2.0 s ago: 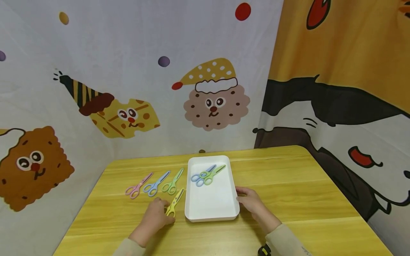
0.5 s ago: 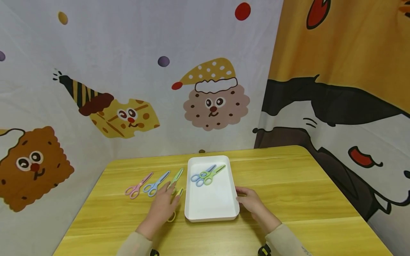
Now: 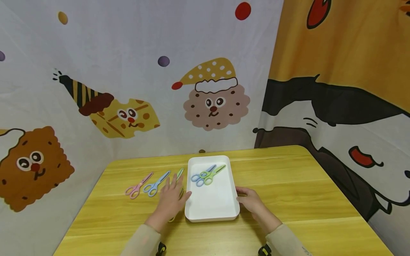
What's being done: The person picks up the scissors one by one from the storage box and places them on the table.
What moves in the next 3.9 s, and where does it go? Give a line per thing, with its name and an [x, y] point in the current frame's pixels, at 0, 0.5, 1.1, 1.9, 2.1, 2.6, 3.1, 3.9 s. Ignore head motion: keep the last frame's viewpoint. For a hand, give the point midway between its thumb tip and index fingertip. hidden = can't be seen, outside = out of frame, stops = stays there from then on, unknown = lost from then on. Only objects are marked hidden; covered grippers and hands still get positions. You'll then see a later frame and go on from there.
left hand: [187, 184] [195, 181] [202, 176] [213, 172] [214, 172] [214, 176] [214, 177] [210, 187]

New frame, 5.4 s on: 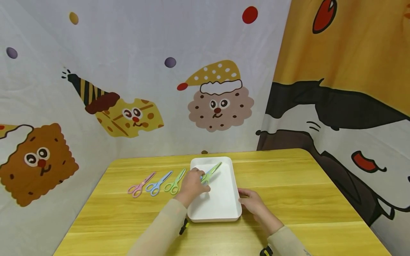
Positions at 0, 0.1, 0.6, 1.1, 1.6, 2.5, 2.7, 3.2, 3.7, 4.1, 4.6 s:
green scissors: [209, 174] [209, 173] [203, 172] [196, 172] [188, 174] [179, 178] [177, 180] [170, 186] [162, 191] [158, 194] [153, 198]
left hand: [207, 182] [207, 182] [201, 181] [193, 181] [186, 182] [177, 187] [175, 189] [168, 193] [160, 197] [155, 201] [150, 206]

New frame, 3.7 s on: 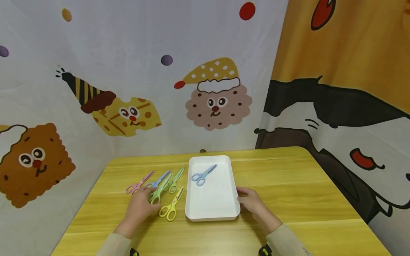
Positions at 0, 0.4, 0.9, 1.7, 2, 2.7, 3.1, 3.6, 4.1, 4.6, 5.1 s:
green scissors: [160, 191] [156, 194] [151, 198] [148, 205] stops
left hand: [158, 197] [153, 201] [148, 206] [144, 215] [143, 216] [144, 215] [145, 214] [145, 211] [148, 198] [159, 191] [167, 187]

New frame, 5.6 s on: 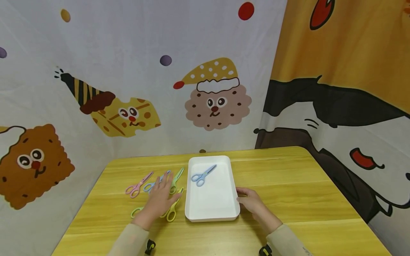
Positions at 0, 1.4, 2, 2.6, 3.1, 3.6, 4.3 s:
left hand: [177, 183] [203, 174] [211, 177] [209, 178] [206, 178] [206, 186] [206, 189]

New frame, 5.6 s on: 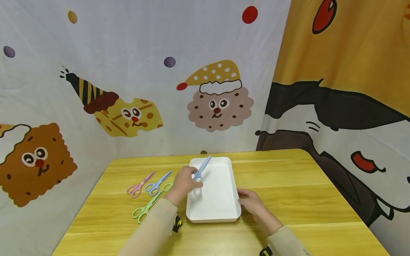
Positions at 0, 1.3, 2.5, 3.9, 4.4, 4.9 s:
blue scissors: [201, 170] [179, 174] [157, 181] [132, 197] [130, 203] [130, 205]
left hand: [201, 179] [178, 182] [155, 191] [128, 207] [126, 213] [126, 214]

